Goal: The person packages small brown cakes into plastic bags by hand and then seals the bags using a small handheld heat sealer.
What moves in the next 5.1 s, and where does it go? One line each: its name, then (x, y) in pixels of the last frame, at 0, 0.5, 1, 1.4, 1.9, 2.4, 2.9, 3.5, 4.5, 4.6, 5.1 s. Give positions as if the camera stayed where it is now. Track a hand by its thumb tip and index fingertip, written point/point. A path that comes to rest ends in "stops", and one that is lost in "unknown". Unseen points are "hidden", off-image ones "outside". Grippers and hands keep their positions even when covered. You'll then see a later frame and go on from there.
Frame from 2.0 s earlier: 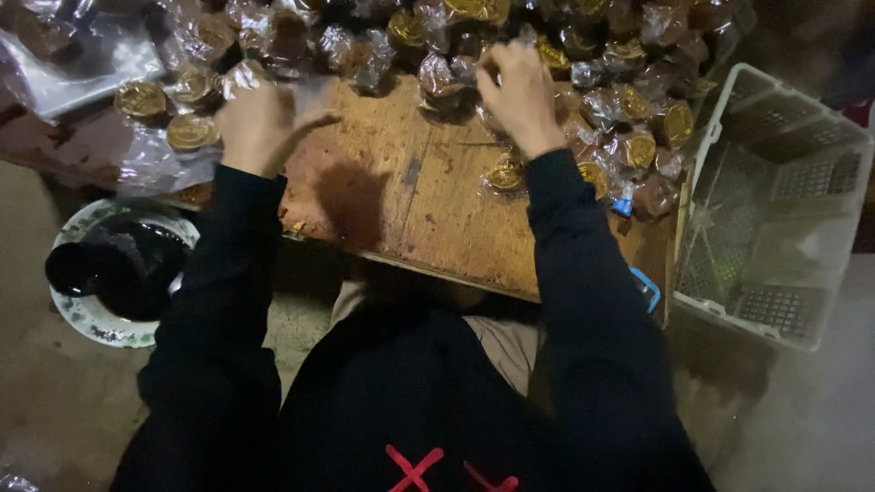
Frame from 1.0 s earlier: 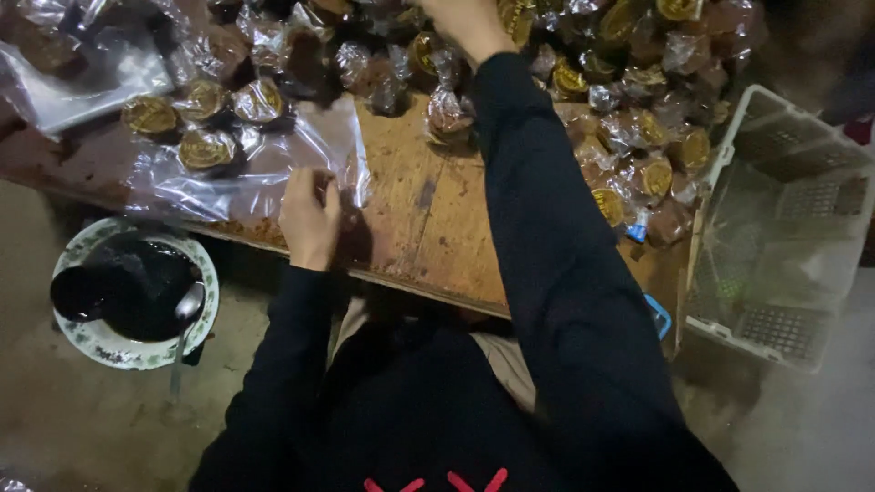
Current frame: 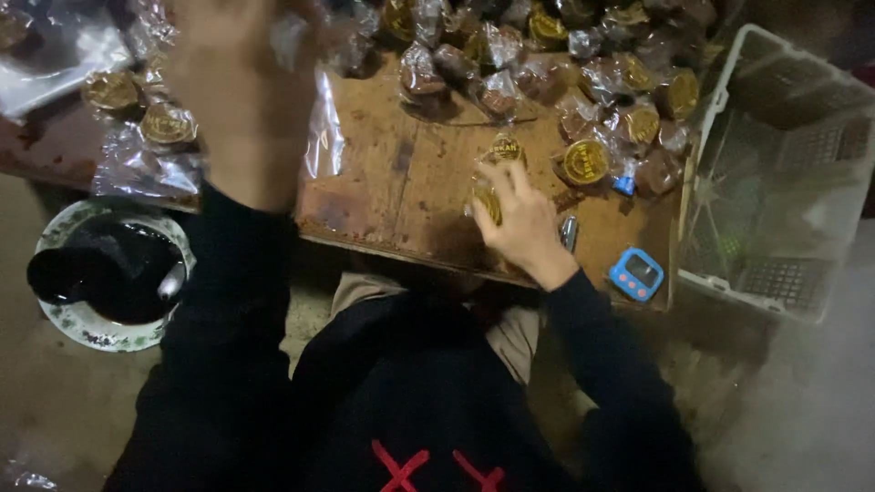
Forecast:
clear plastic bag: (373, 164) (411, 188) (404, 184) (376, 165) (390, 169) (386, 170) (390, 162) (392, 168) (389, 169) stops
wrapped brown cake with gold label: (487, 205) (508, 236) (470, 224) (386, 207) (393, 150) (398, 148) (416, 147) (413, 143) (387, 135) stops
wrapped brown cake with gold label: (585, 161) (585, 161) (585, 161) (585, 161) (585, 161) (585, 161) (588, 160) (577, 137) (508, 113) (488, 121) (398, 74)
wrapped brown cake with gold label: (422, 77) (422, 77) (422, 77) (422, 77) (422, 77) (422, 77) (422, 77) (422, 77) (422, 77) (422, 77) (454, 95)
right hand: (477, 202)/(481, 174) (492, 239)/(501, 209) (464, 229)/(462, 209) (407, 195)/(400, 171) (419, 185)/(423, 148) (415, 224)/(408, 192) (581, 169)/(616, 142) (562, 135)/(578, 117) (495, 125)/(503, 89) (478, 129)/(483, 95) (393, 83)/(409, 45)

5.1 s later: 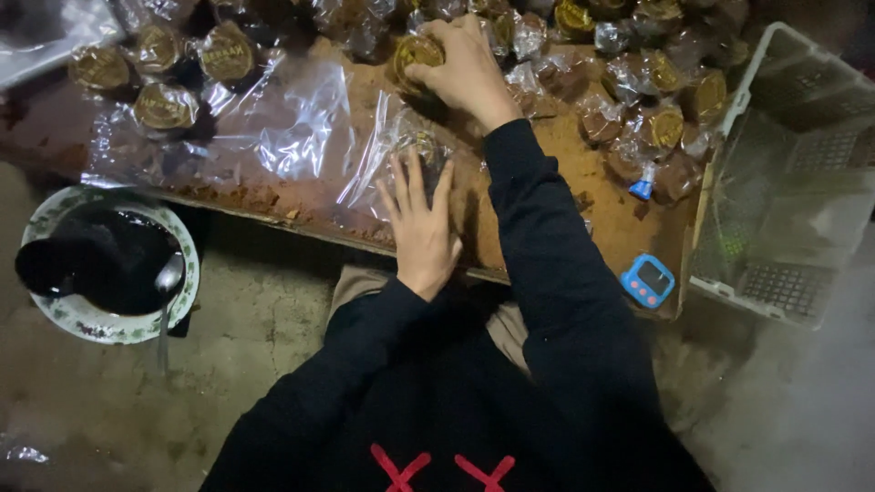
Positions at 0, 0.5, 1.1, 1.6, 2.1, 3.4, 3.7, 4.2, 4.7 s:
clear plastic bag: (396, 167) (404, 164) (398, 158) (383, 147) (373, 140) (396, 145) (402, 151) (413, 171) (435, 192)
wrapped brown cake with gold label: (417, 148) (425, 154) (436, 143) (436, 143) (436, 143) (436, 143) (436, 143) (448, 150) (453, 148)
wrapped brown cake with gold label: (417, 61) (453, 77) stops
wrapped brown cake with gold label: (473, 86) (506, 108) (439, 209) (409, 173) (400, 191) (390, 177) (391, 163) (392, 166) hidden
left hand: (453, 235)/(448, 160) (416, 224)/(412, 159) (407, 219)/(398, 136) (380, 205)/(364, 184) (370, 184)/(358, 197) (365, 196)/(348, 188) (373, 200)/(361, 199) (416, 228)/(400, 228) (464, 199)/(471, 151)
right hand: (409, 70)/(428, 27) (493, 116)/(514, 64) (427, 211)/(416, 185) (402, 160)/(394, 148) (378, 187)/(386, 163) (390, 162)/(390, 160) (387, 176)/(393, 140) (405, 201)/(403, 152) (450, 211)/(457, 203)

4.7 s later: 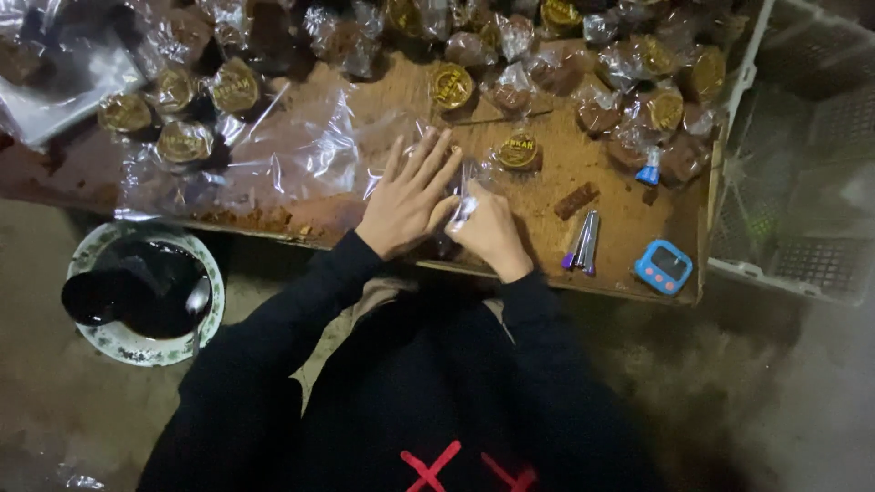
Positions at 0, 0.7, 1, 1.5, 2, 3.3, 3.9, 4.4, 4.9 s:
clear plastic bag: (431, 191) (432, 191) (446, 188) (453, 196) (453, 196) (424, 182) (421, 182) (412, 194) (401, 201)
wrapped brown cake with gold label: (431, 142) (439, 140) (441, 139) hidden hidden (411, 145) (411, 145) (411, 145) (364, 143)
wrapped brown cake with gold label: (450, 86) (450, 86) (450, 86) (451, 100) (552, 189) (463, 203) (436, 203) (419, 204) (388, 197)
wrapped brown cake with gold label: hidden hidden hidden hidden hidden (386, 182) (386, 182) (386, 182) (341, 178)
left hand: (461, 195)/(463, 148) (450, 188)/(440, 140) (459, 176)/(441, 127) (492, 115)/(477, 83) (492, 101)/(485, 68) (434, 240)/(436, 199) (444, 245)/(452, 221) (449, 253)/(464, 231) (443, 276)/(445, 266)
right hand: (450, 209)/(457, 201) (434, 201)/(449, 164) (444, 240)/(471, 177) (533, 192)/(541, 173) (543, 196)/(567, 163) (457, 195)/(460, 163) (441, 217)/(432, 180) (411, 207)/(386, 175) (408, 237)/(387, 179)

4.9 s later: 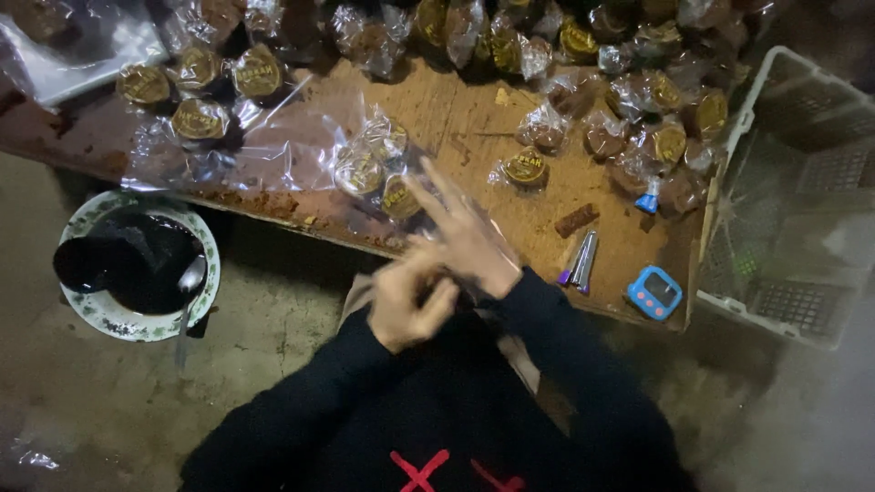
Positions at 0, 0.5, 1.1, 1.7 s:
clear plastic bag: (417, 198) (425, 182) (453, 188) (453, 188)
wrapped brown cake with gold label: (386, 139) (382, 115) (390, 114) (397, 113)
wrapped brown cake with gold label: (401, 195) (404, 164) (416, 170) (416, 170)
wrapped brown cake with gold label: (358, 171) hidden hidden (374, 149)
left hand: (447, 278)/(450, 268) (406, 141)/(389, 96) (463, 49)/(515, 8) (580, 138)/(572, 113)
right hand: (414, 237)/(402, 178) (402, 194)/(421, 130) (565, 236)/(558, 229) (584, 234)/(592, 196)

